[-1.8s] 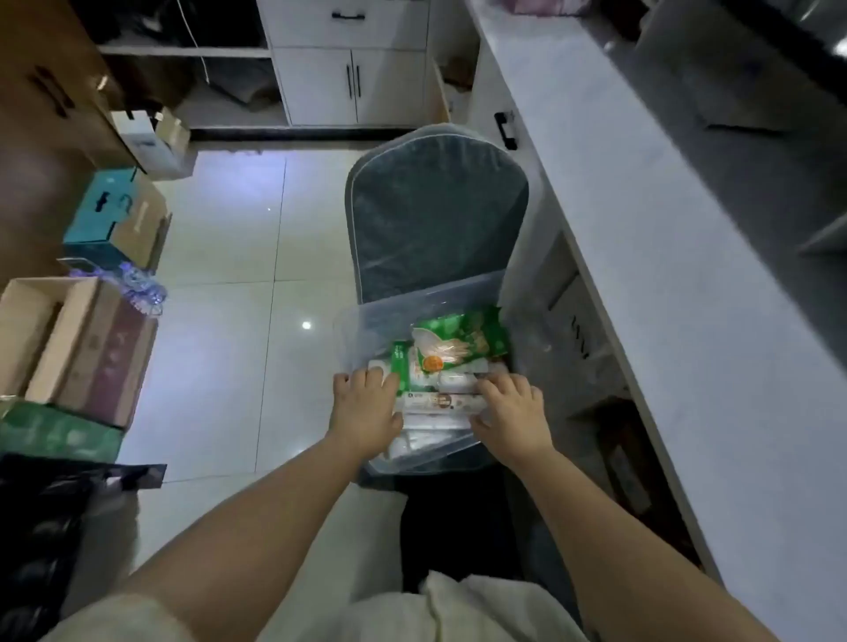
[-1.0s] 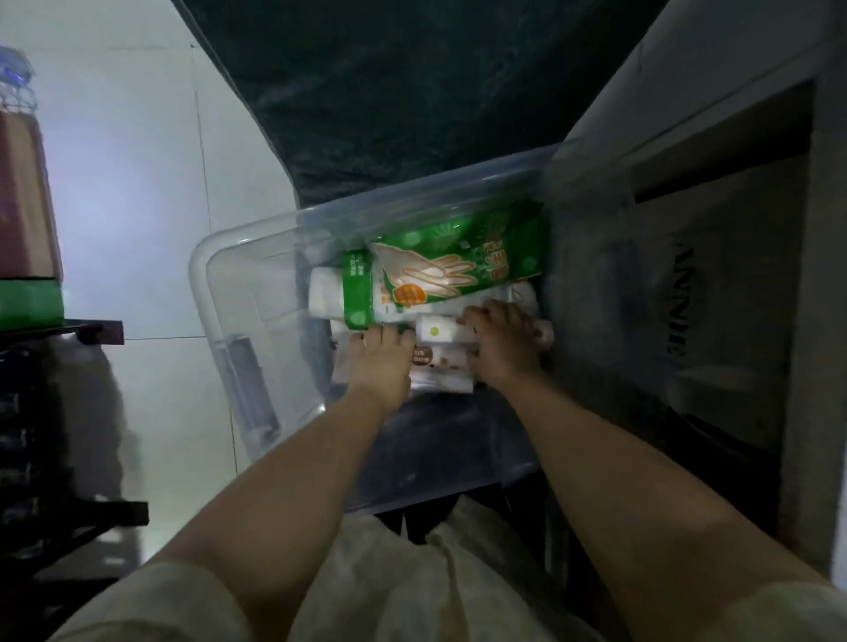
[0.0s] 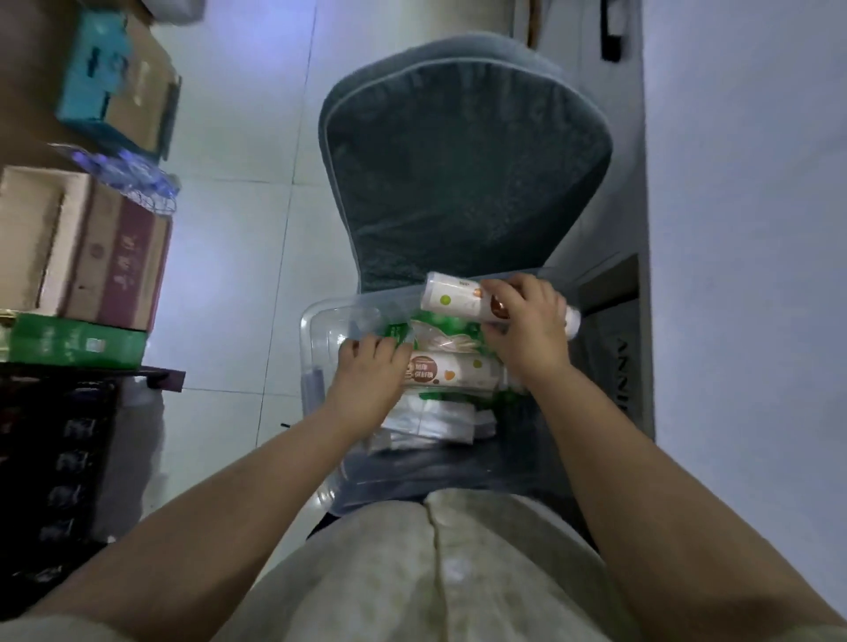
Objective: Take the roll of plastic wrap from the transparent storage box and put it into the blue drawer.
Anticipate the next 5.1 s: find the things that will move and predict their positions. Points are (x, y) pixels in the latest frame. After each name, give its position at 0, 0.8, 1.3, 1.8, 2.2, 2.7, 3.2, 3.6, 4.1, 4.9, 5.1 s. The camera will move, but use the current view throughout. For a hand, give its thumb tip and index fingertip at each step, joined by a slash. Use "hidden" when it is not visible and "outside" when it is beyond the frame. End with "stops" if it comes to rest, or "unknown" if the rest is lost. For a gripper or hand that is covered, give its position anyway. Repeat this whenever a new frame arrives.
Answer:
printed roll of plastic wrap: (500, 304) (564, 622) outside hidden hidden outside outside outside outside outside outside
printed roll of plastic wrap: (430, 369) (432, 568) outside outside hidden hidden hidden hidden hidden hidden hidden
left hand: (396, 382)/(400, 348) (376, 557)/(414, 537) outside unknown
right hand: (491, 329)/(488, 286) (508, 630)/(559, 609) outside unknown

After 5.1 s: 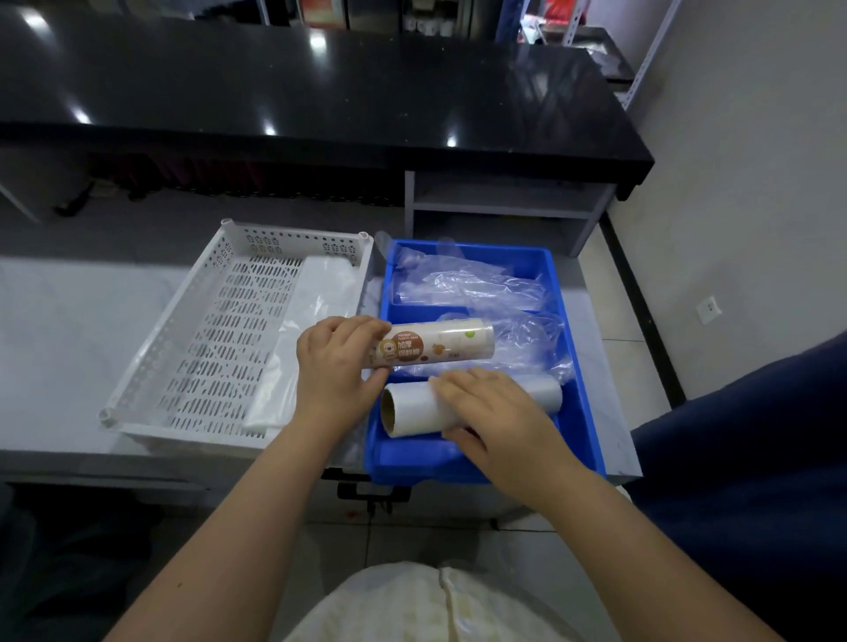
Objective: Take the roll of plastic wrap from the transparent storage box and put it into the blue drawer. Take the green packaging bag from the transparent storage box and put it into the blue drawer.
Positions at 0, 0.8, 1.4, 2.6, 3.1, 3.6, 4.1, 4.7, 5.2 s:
printed roll of plastic wrap: (410, 343) (458, 444) (433, 453) stops
plain roll of cling film: (470, 402) (556, 388) (470, 419) hidden hidden hidden hidden hidden hidden
left hand: (385, 368)/(383, 327) (428, 437)/(432, 396) (344, 412)/(341, 374) outside outside outside outside outside outside
right hand: (449, 430)/(436, 379) (512, 405)/(509, 359) (399, 418)/(395, 378) outside outside outside outside outside outside

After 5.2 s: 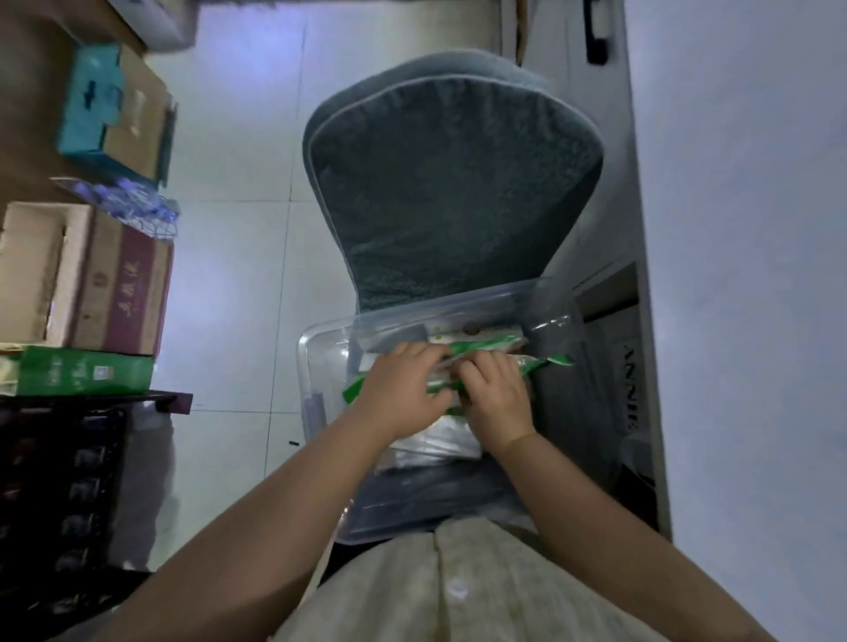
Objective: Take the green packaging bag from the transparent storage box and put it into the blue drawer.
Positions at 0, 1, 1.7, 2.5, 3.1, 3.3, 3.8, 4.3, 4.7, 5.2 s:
green packs of disposable gloves: (457, 368) outside hidden hidden hidden hidden hidden hidden hidden hidden
left hand: (449, 389)/(451, 349) outside unknown
right hand: (470, 386)/(460, 374) outside unknown

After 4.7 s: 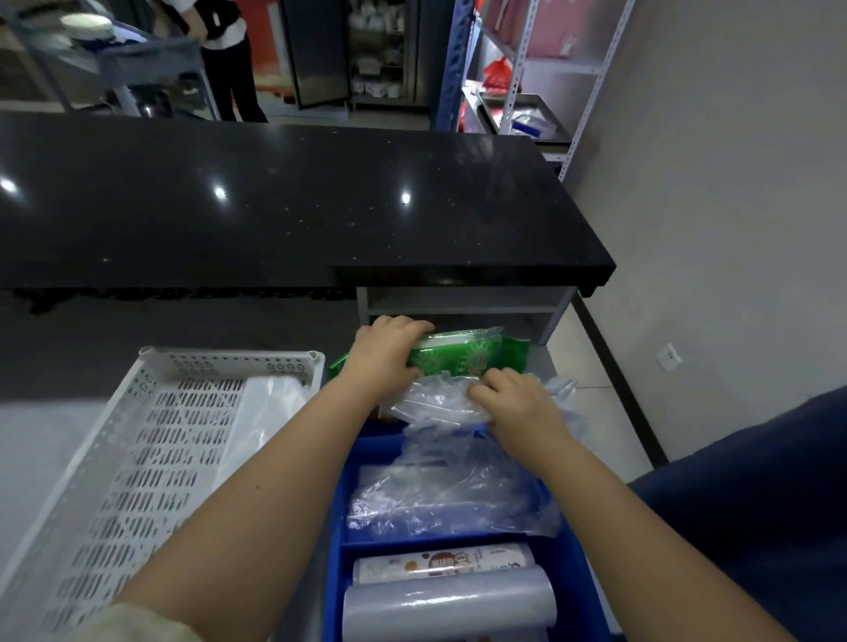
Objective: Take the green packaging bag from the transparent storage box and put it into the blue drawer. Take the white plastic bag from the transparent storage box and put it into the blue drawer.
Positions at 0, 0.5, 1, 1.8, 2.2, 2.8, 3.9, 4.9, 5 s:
green packs of disposable gloves: (443, 355) (425, 357) stops
clear disposable plastic gloves: (457, 400) (432, 409) (431, 402) (435, 404) (441, 406) (426, 410) hidden hidden hidden
left hand: (421, 367)/(432, 323) (411, 420)/(423, 402) (421, 425)/(422, 403) (429, 434)/(432, 408) (432, 434)/(445, 420) (413, 421)/(412, 390) unknown
right hand: (505, 425)/(484, 402) (451, 419)/(427, 390) (467, 407)/(454, 397) (462, 422)/(446, 397) (479, 415)/(459, 397) (442, 401)/(436, 379) unknown

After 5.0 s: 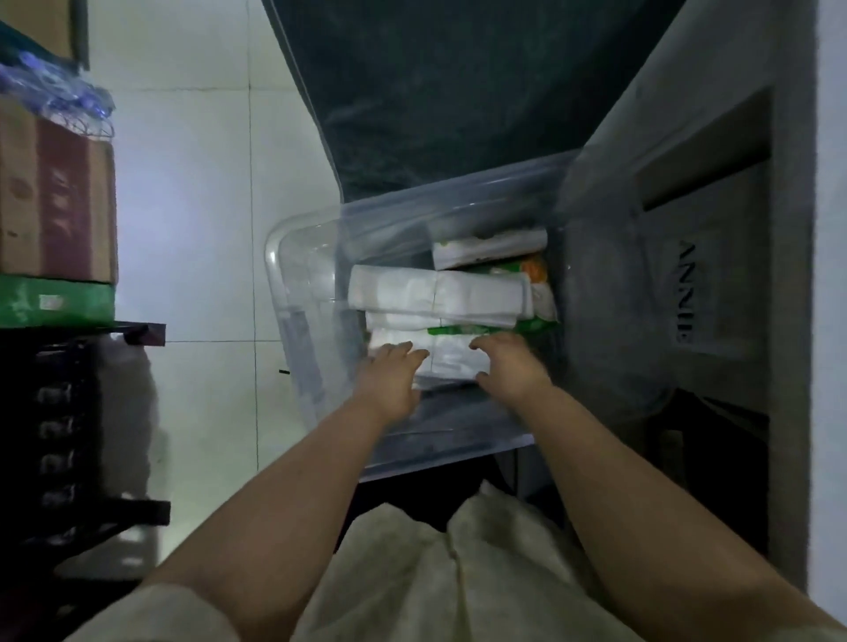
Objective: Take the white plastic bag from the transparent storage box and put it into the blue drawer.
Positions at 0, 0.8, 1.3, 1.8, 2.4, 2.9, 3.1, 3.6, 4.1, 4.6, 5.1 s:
rolled white plastic bags: (443, 357) (424, 324) (414, 305) (427, 294) (606, 471) outside outside outside outside outside outside
left hand: (417, 390)/(423, 346) (411, 319)/(417, 309) (404, 305)/(407, 296) (411, 293)/(418, 289) (575, 533)/(597, 531) outside unknown
right hand: (479, 374)/(473, 343) (466, 374)/(458, 353) (464, 375)/(449, 355) (470, 353)/(454, 339) (591, 586)/(587, 562) outside unknown

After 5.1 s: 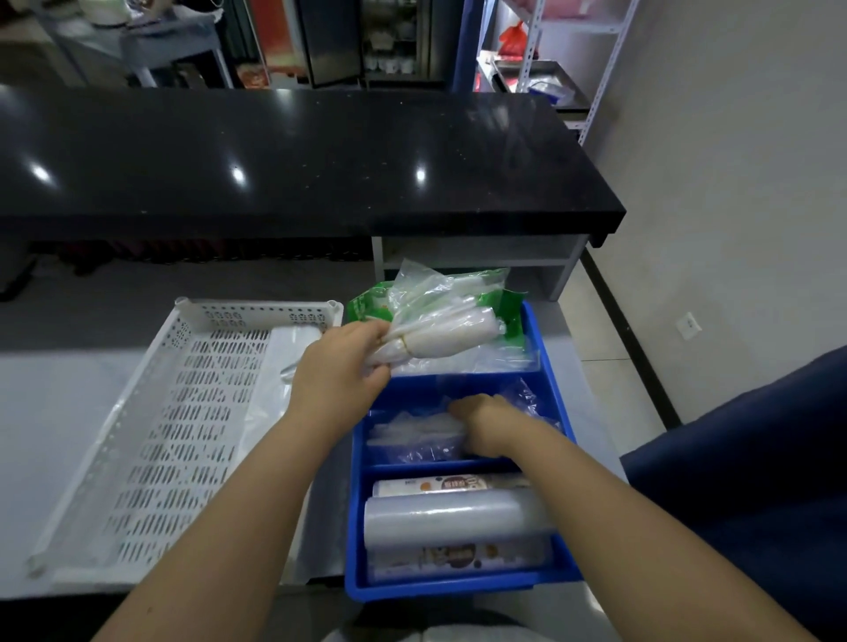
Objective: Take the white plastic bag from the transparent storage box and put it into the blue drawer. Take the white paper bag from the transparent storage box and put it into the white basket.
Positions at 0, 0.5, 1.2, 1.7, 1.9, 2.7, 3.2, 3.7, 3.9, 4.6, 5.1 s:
crumpled clear plastic bag: (447, 429) (491, 418) (505, 427) (450, 417) (450, 409) (463, 409) (463, 409) hidden hidden hidden hidden
rolled white plastic bags: (413, 338) (463, 338) (445, 387) (459, 370) (459, 370) (459, 370) (459, 370) hidden hidden hidden hidden
left hand: (383, 362)/(390, 332) (445, 363)/(454, 333) (423, 395)/(433, 373) (425, 433)/(431, 402) (423, 425)/(433, 400) (382, 420)/(379, 394) outside outside outside outside outside
right hand: (458, 447)/(446, 424) (511, 424)/(486, 404) (550, 436)/(515, 417) (467, 420)/(448, 407) (469, 421)/(456, 401) (406, 428)/(389, 405) outside outside outside outside outside

